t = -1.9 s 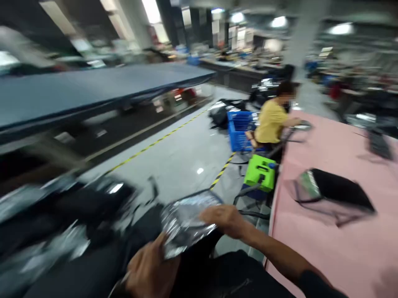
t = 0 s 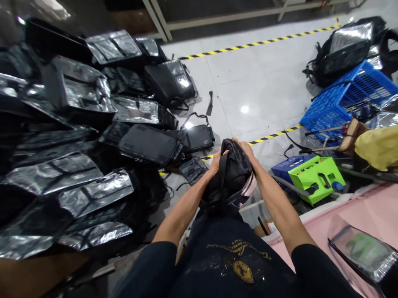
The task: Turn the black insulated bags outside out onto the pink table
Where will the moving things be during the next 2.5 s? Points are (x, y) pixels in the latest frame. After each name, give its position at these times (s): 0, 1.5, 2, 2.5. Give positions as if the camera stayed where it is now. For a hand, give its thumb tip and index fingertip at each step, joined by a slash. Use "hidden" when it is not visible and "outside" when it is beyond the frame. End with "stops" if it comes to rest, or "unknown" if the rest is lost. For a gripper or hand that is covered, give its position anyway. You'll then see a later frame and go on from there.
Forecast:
black insulated bag with silver lining: (231, 174) (230, 169) (246, 184) (237, 184)
right hand: (232, 136)/(234, 150) (246, 168)/(246, 161) (273, 179)/(280, 167) (262, 163)/(256, 169)

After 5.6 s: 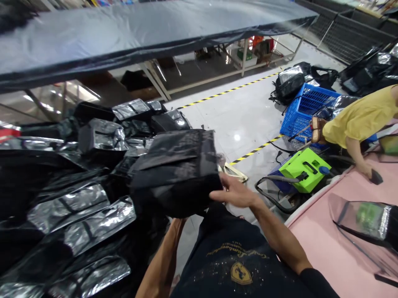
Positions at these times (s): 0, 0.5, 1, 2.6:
black insulated bag with silver lining: (177, 172) (153, 203) (54, 160) hidden
right hand: (211, 190)/(207, 180) (205, 210)/(215, 215) (210, 198)/(206, 191) unknown

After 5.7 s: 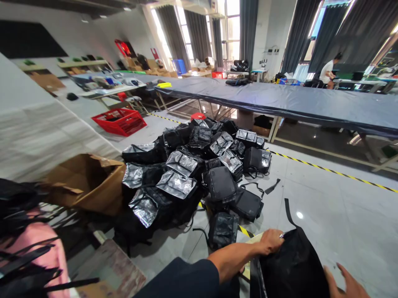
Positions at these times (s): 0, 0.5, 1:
black insulated bag with silver lining: (294, 269) outside outside
left hand: (284, 241)/(285, 244) (288, 244)/(283, 218) (280, 289)/(280, 254)

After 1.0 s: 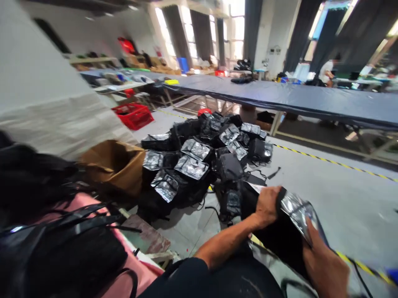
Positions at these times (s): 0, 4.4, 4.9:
black insulated bag with silver lining: (283, 232) (280, 207) (282, 209)
left hand: (282, 208)/(282, 190) (280, 187)/(278, 184) (277, 196)/(276, 185)
right hand: (308, 241)/(309, 219) (303, 190)/(302, 204) (304, 202)/(302, 212)

